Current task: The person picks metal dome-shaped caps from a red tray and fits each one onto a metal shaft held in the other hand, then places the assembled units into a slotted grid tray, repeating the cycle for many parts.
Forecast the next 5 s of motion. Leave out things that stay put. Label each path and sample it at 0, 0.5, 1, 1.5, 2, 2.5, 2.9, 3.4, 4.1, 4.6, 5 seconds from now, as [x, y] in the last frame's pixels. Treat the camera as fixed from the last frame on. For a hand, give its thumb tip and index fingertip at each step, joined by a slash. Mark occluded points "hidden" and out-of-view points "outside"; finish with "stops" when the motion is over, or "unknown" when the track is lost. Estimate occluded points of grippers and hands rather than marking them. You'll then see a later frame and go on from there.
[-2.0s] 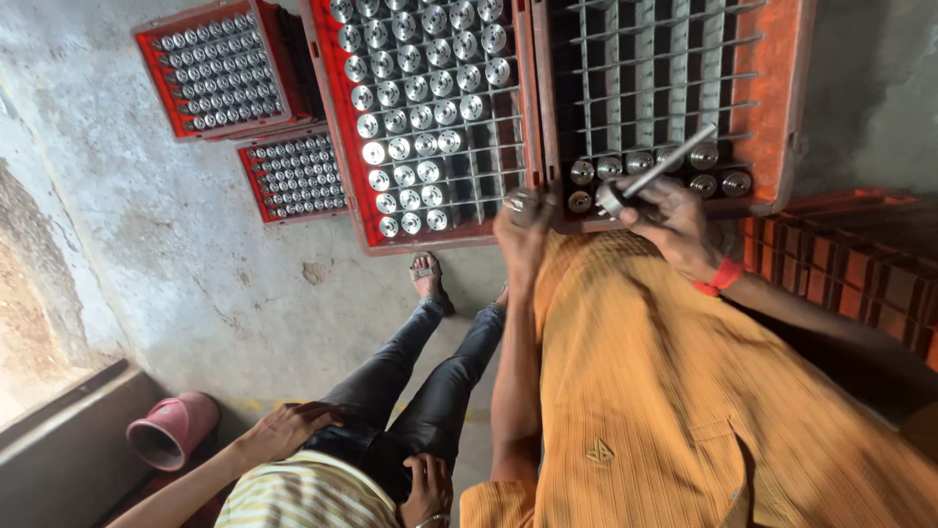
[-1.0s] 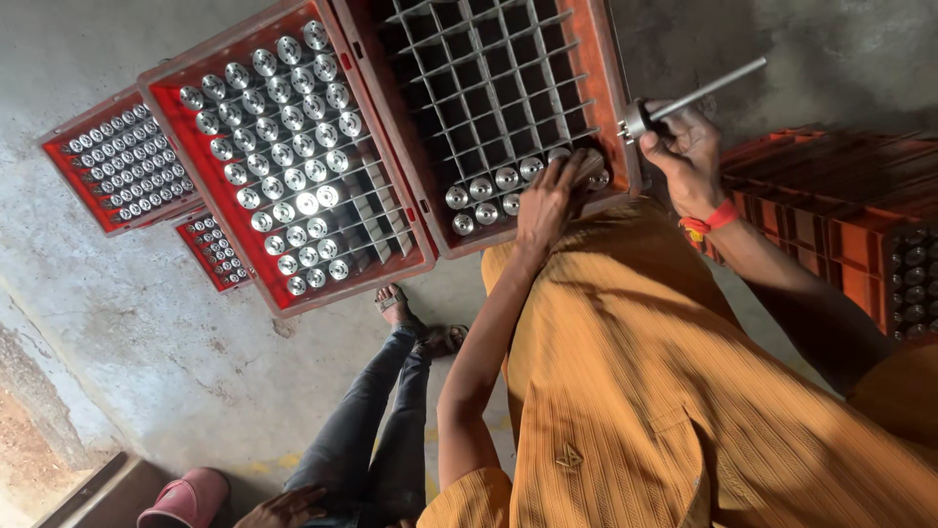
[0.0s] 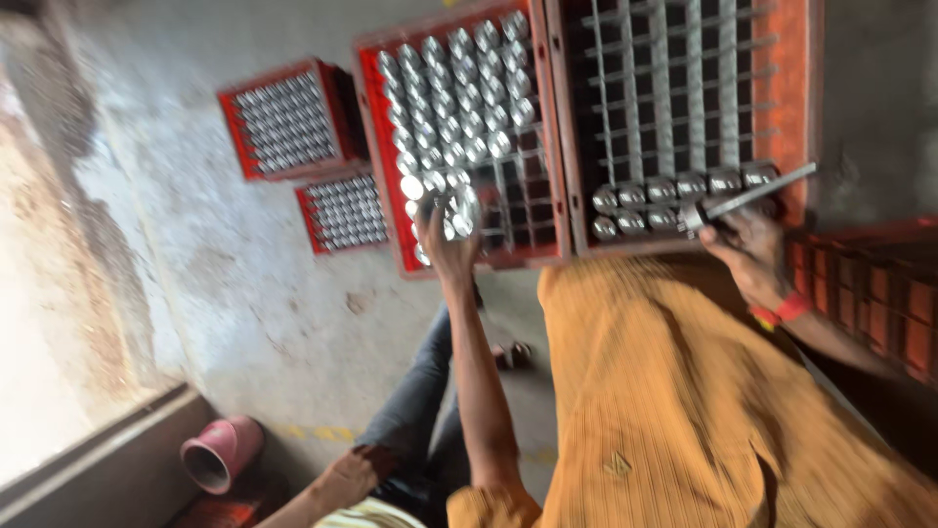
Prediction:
metal shaft tool with pinned head: [737, 199] [669, 208] [736, 176] [790, 180] [718, 194] [681, 201] [686, 208] [791, 160] [723, 199] [663, 208] [697, 220]
domed metal cap: [457, 182] [617, 253] [637, 236] [599, 179] stops
domed metal cap: [498, 144] [498, 144] [498, 144] [498, 144] [501, 150] [585, 225] [647, 244] [621, 181] stops
domed metal cap: [466, 226] [466, 226] [466, 226] [466, 226] [466, 226] [466, 226] [466, 226] [466, 226] [464, 233] [558, 231] [655, 247]
left hand: [482, 202]/[452, 187] [634, 261]/[616, 249] [660, 253]/[625, 224] [559, 217]/[568, 191] [526, 146]/[495, 119] [604, 222]/[590, 225] [665, 255]/[642, 240] [603, 222]/[617, 183] [384, 492]/[410, 471] [542, 284]/[534, 266] [655, 261]/[638, 243]
right hand: [701, 232]/[707, 206] [649, 249]/[646, 216] [706, 213]/[704, 186] [742, 211]/[750, 189] [683, 229]/[685, 205] [655, 241]/[654, 209] [666, 250]/[660, 221] [744, 187]/[749, 167] [685, 234]/[690, 209] [637, 248]/[636, 218] [667, 259]/[668, 227]

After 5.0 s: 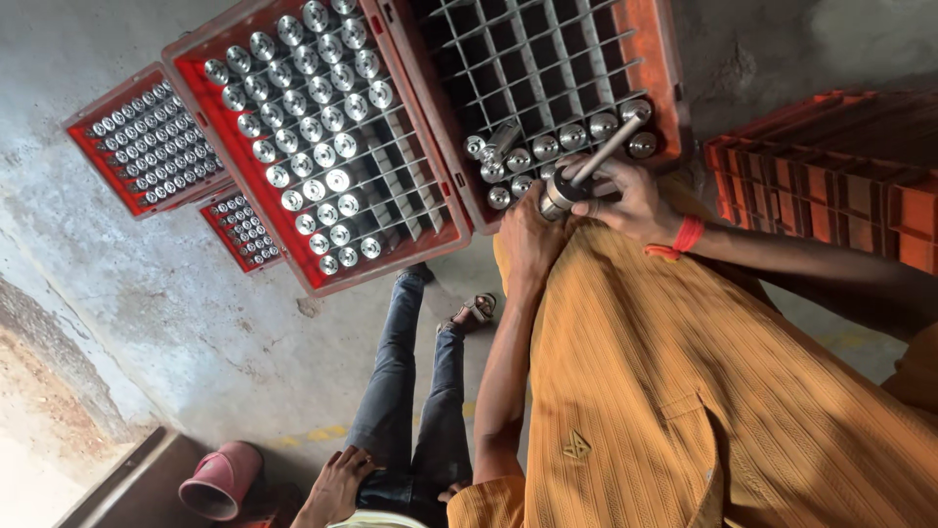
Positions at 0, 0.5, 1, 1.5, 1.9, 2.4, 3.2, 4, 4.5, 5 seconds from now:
metal shaft tool with pinned head: [594, 161] [621, 124] [685, 69] [638, 124] [613, 148] [568, 150] [721, 63] [654, 113] [597, 126] [568, 132]
domed metal cap: [554, 202] [585, 176] [542, 123] stops
domed metal cap: [371, 248] [371, 248] [371, 248] [373, 245] [341, 275] [527, 202] [565, 107] stops
domed metal cap: [340, 235] [340, 235] [340, 235] [340, 235] [340, 235] [340, 235] [340, 235] [340, 235] [357, 230] [463, 201]
left hand: [565, 211]/[545, 196] [595, 193]/[568, 172] [531, 167]/[530, 118] [397, 239]/[361, 234] [354, 282]/[339, 277] [552, 203]/[533, 183] [553, 145]/[553, 84] [433, 219]/[412, 194] [377, 494]/[394, 465] [463, 293]/[456, 270]
right hand: [573, 209]/[568, 174] [601, 177]/[593, 146] [646, 107]/[649, 90] [608, 160]/[606, 140] [589, 187]/[586, 164] [549, 204]/[541, 170] [682, 101]/[684, 80] [627, 153]/[624, 127] [579, 172]/[573, 151] [559, 185]/[548, 153]

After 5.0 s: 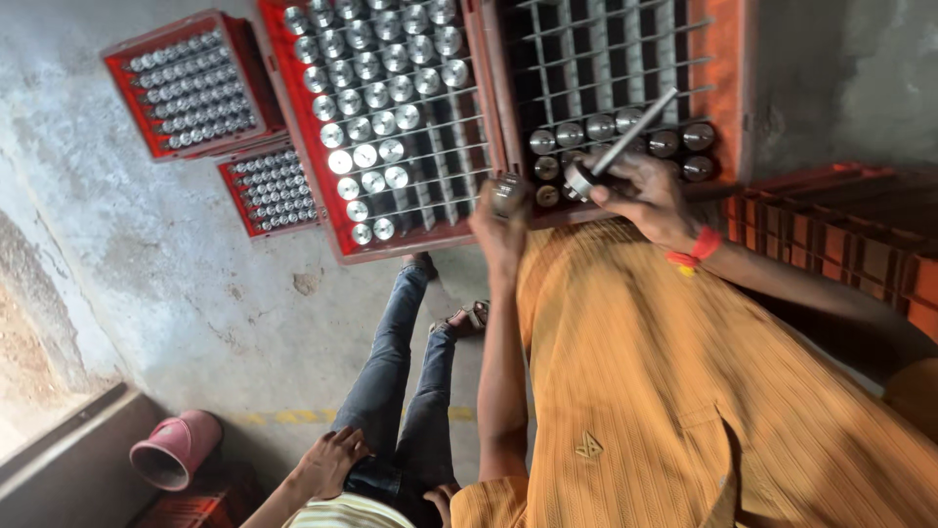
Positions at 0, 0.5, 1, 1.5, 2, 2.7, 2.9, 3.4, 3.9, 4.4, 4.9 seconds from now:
metal shaft tool with pinned head: [616, 150] [652, 161] [756, 116] [695, 142] [662, 161] [650, 191] [685, 153] [781, 121] [718, 146] [665, 156] [607, 169]
domed metal cap: [507, 195] [615, 205] [657, 113] stops
domed metal cap: [384, 229] [384, 229] [384, 229] [387, 220] [368, 254] [608, 222] [629, 204] [699, 105] stops
domed metal cap: [358, 211] [358, 211] [358, 211] [358, 211] [358, 211] [358, 211] [358, 211] [358, 211] [358, 211] [371, 242] [560, 214]
left hand: [482, 288]/[478, 265] [621, 220]/[604, 197] [605, 178]/[614, 138] [387, 216]/[371, 211] [368, 227]/[366, 223] [632, 234]/[611, 207] [648, 219]/[620, 185] [657, 146]/[698, 101] [387, 200]/[342, 189] [359, 388]/[360, 364] [486, 308]/[485, 275]
right hand: [598, 199]/[592, 167] [636, 203]/[628, 174] [713, 149]/[719, 125] [663, 181]/[664, 155] [640, 196]/[635, 172] [629, 232]/[621, 200] [663, 194]/[659, 163] [725, 147]/[738, 122] [675, 179]/[684, 154] [637, 197]/[635, 169] [591, 213]/[582, 179]

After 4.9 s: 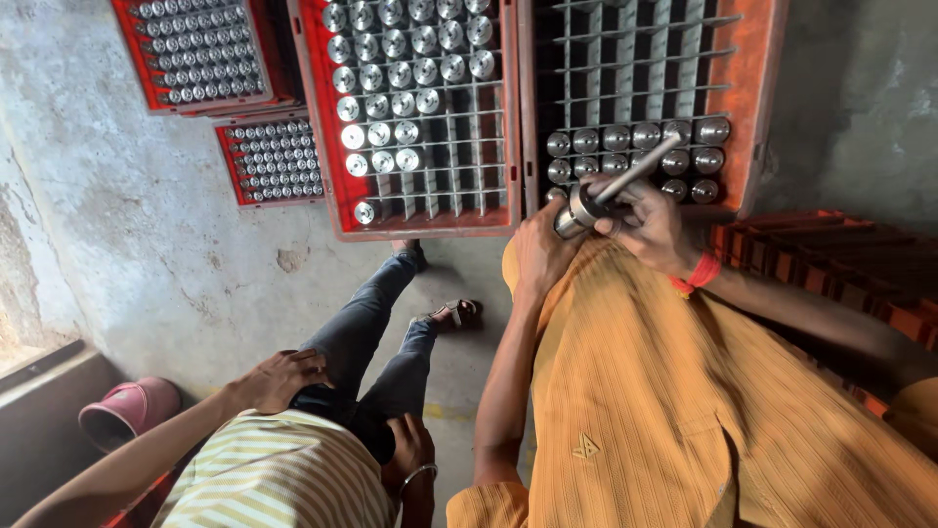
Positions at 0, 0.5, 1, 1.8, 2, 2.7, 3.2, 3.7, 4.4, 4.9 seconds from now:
metal shaft tool with pinned head: [619, 182] [713, 136] [724, 174] [640, 165] [607, 165] [732, 125] [715, 173] [677, 173] [605, 185] [682, 171]
domed metal cap: [572, 219] [561, 130] [553, 113] stops
domed metal cap: [365, 211] [365, 211] [365, 211] [422, 213] [538, 217] [577, 132] [581, 109] stops
domed metal cap: [407, 160] [407, 160] [407, 160] [407, 160] [407, 160] [407, 160] [407, 160] [397, 194] [558, 223] [620, 210]
left hand: [481, 305]/[483, 272] [559, 163]/[558, 125] [422, 205]/[405, 166] [437, 203]/[432, 202] [558, 216]/[539, 208] [577, 157]/[566, 114] [452, 168]/[441, 147] [408, 180]/[387, 173] [575, 224]/[559, 210] [641, 228]/[618, 195]
right hand: [597, 224]/[592, 188] [671, 167]/[678, 143] [682, 200]/[688, 174] [619, 211]/[614, 183] [590, 212]/[585, 180] [684, 153]/[691, 131] [678, 199]/[683, 175] [646, 204]/[645, 183] [576, 231]/[577, 194] [656, 184]/[628, 173]

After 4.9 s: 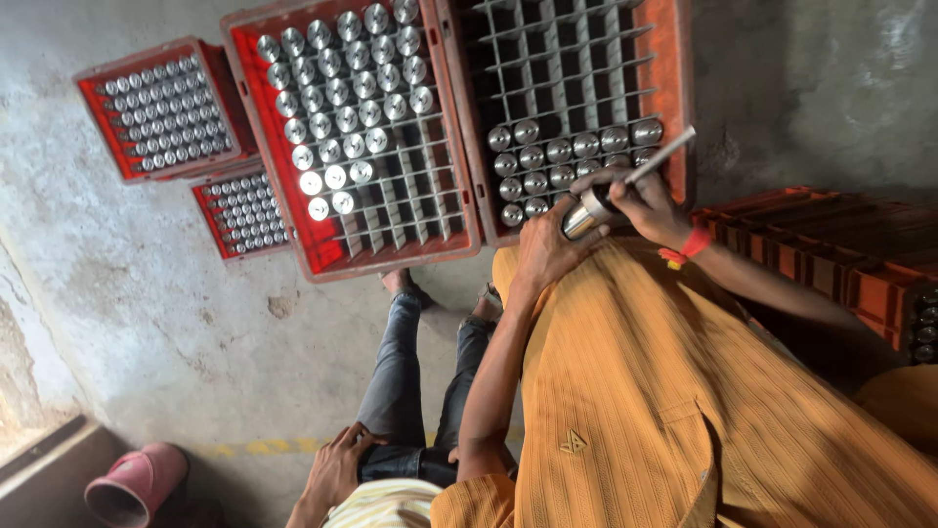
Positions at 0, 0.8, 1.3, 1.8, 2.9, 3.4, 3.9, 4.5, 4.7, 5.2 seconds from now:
metal shaft tool with pinned head: [633, 175] [662, 151] [628, 173] [584, 192] [736, 150] [679, 161] [615, 197] [591, 184] [612, 196] [716, 150]
domed metal cap: [580, 220] [551, 124] stops
domed metal cap: [343, 202] [343, 202] [333, 217] [529, 233] [575, 124] stops
domed metal cap: [318, 208] [318, 208] [318, 208] [318, 208] [318, 208] [318, 208] [307, 252] [547, 227] [569, 228] [594, 125]
left hand: [606, 233]/[580, 204] [416, 203]/[393, 174] [350, 221]/[315, 209] [549, 236]/[528, 223] [567, 139]/[594, 92] [344, 199]/[302, 181] [319, 237]/[291, 227] [570, 231]/[548, 217] [589, 243]/[571, 211] [586, 139]/[602, 89]
right hand: [610, 191]/[584, 183] [690, 154]/[658, 139] [600, 211]/[585, 159] [560, 242]/[552, 198] [735, 130]/[711, 142] [704, 129]/[664, 153] [572, 223]/[568, 218] [557, 232]/[548, 188] [576, 242]/[564, 194] [659, 168]/[671, 132]

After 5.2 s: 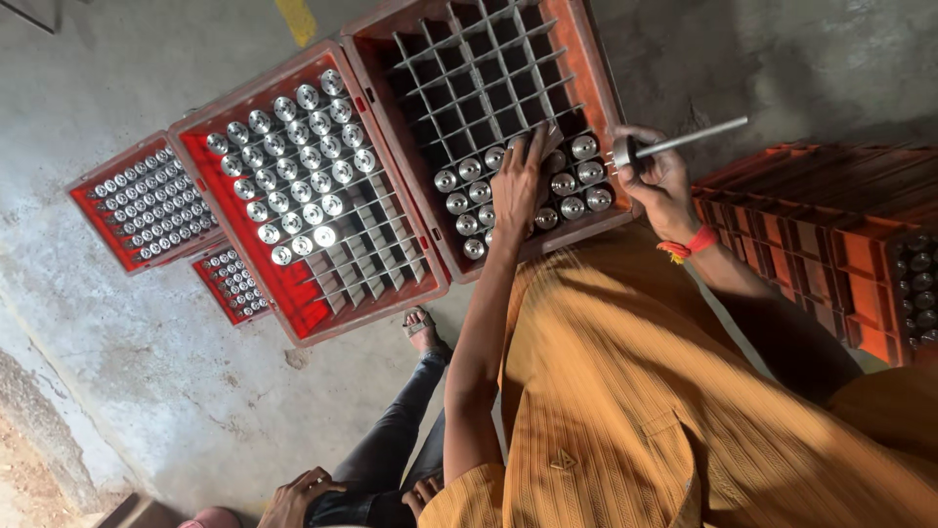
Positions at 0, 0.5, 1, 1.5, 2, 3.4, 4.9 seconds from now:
metal shaft tool with pinned head: [667, 144] [668, 162] [593, 187] [525, 215] [634, 131] [571, 194] [618, 156]
domed metal cap: [324, 236] [324, 236] [326, 276] [501, 267] [529, 196] [579, 116] [579, 116]
domed metal cap: [281, 255] [281, 255] [281, 255] [281, 255] [281, 255] [313, 310] [437, 151]
left hand: [540, 155]/[544, 105] [372, 222]/[349, 210] [346, 264]/[314, 261] [528, 269]/[506, 254] [555, 194]/[532, 165] [325, 286]/[306, 286] [438, 177]/[434, 151]
right hand: [616, 171]/[620, 134] [625, 189]/[624, 166] [564, 227]/[554, 193] [518, 268]/[494, 229] [596, 171]/[594, 133] [556, 237]/[540, 204] [593, 195]/[590, 161]

